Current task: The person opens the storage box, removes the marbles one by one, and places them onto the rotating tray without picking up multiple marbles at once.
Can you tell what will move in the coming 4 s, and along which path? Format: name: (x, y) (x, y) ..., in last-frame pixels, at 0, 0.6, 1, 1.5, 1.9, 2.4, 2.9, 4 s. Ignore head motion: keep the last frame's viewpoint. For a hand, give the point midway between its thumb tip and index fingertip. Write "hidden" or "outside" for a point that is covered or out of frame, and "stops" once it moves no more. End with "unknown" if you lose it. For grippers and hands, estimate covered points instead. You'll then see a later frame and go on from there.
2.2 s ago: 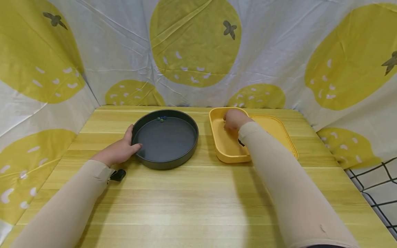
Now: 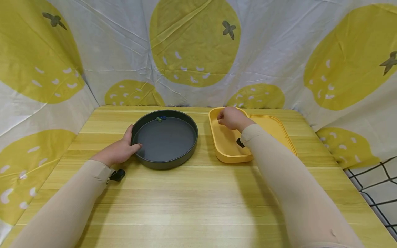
clear green marble: (218, 121) (210, 121) (204, 123) (200, 125) (200, 125) (196, 125) (194, 125) (180, 126)
right hand: (222, 121) (213, 120) (208, 122) (204, 124) (203, 124) (202, 124) (199, 124) (187, 125)

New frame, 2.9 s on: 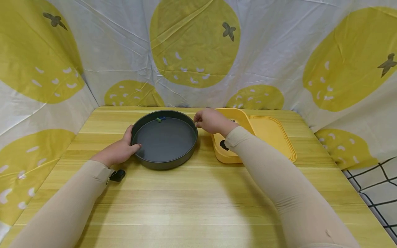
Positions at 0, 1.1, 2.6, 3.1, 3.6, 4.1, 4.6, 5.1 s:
clear green marble: (195, 124) (183, 125) (154, 120) stops
yellow-green marble: hidden hidden hidden hidden hidden (220, 123) (218, 115) (207, 116)
right hand: (199, 124) (187, 125) (230, 118) (229, 124) (225, 127) (225, 123) (221, 116) (211, 118)

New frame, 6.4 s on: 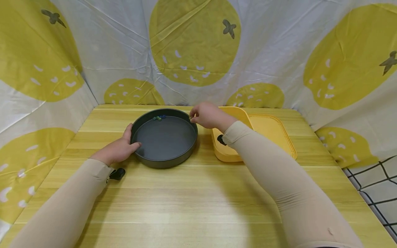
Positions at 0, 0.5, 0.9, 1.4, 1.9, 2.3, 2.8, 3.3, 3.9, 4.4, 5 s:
yellow-green marble: (191, 119) (188, 121) (187, 123) (187, 128) (166, 117) stops
right hand: (195, 120) (192, 122) (191, 124) (191, 125) (198, 119) (210, 118) (215, 119) (219, 118) (222, 122) (224, 125) (227, 123)

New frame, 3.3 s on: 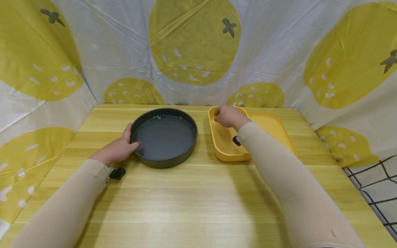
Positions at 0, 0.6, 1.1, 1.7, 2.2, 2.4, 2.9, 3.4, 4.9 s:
blue marble: hidden hidden hidden hidden hidden hidden hidden (222, 119) (140, 125)
right hand: (219, 118) (222, 122) (224, 124) (227, 123) (233, 119) (234, 118) (233, 118) (229, 121) (230, 114)

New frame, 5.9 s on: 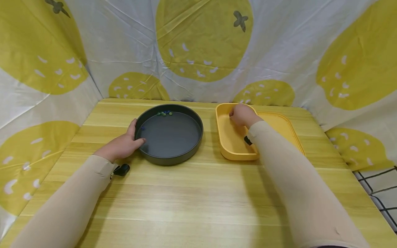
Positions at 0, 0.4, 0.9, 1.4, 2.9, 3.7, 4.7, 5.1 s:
blue marble: (231, 117) (223, 112) (205, 113) (190, 116) (160, 116) stops
green marble: hidden hidden hidden hidden hidden hidden (244, 118) (236, 114)
right hand: (235, 119) (226, 113) (208, 113) (193, 116) (249, 118) (248, 119) (252, 119) (237, 117)

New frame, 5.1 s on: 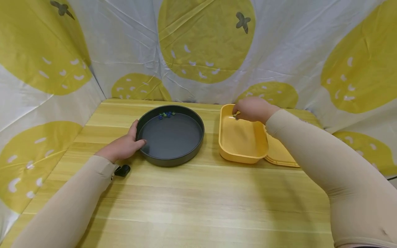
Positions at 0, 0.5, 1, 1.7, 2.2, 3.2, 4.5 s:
green marble: (236, 116) (184, 121) (152, 126) stops
blue marble: (240, 120) (240, 120) (240, 120) (240, 120) (233, 119) (230, 112) (190, 115)
right hand: (239, 119) (191, 123) (203, 115) (244, 118) (242, 120) (235, 115) (195, 116)

